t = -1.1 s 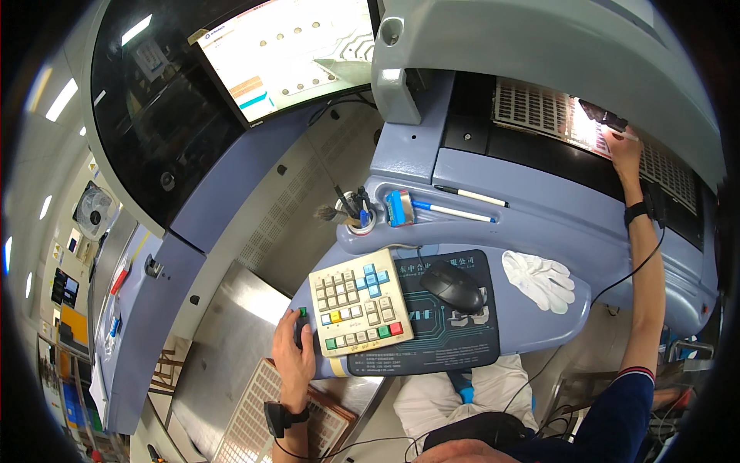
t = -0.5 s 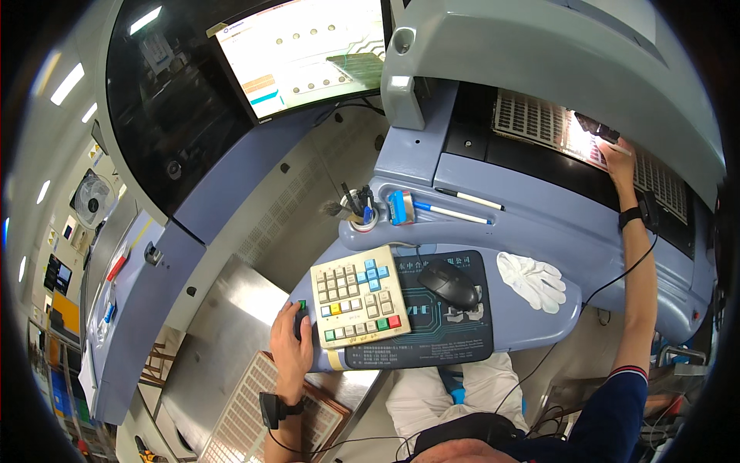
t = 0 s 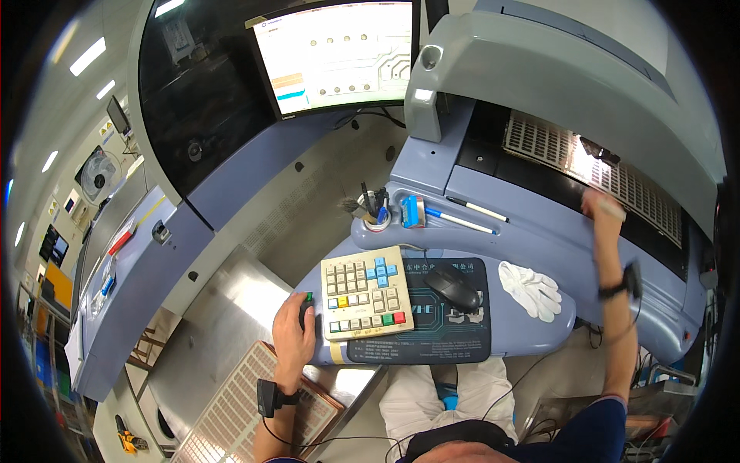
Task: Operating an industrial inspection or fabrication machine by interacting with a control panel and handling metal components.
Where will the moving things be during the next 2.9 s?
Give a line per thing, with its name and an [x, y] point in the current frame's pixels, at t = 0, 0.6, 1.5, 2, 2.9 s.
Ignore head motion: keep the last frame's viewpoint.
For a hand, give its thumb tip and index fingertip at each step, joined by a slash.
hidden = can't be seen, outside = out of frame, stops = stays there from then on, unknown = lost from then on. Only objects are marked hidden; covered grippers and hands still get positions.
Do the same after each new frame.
white pen-shaped craft knife: [612, 208] [529, 301] [510, 289] [481, 286] [481, 286]
copper grid-patterned circuit panel: [597, 171] [597, 171] [597, 171] [597, 171] [605, 154]
left hand: [311, 309]/[306, 296] [313, 314]/[312, 297] [310, 320]/[311, 312] [310, 317]/[313, 307] [312, 368]/[306, 368]
right hand: [592, 197]/[591, 202] [507, 300]/[511, 298] [513, 295]/[505, 293] [503, 303]/[502, 282] [623, 188]/[609, 190]

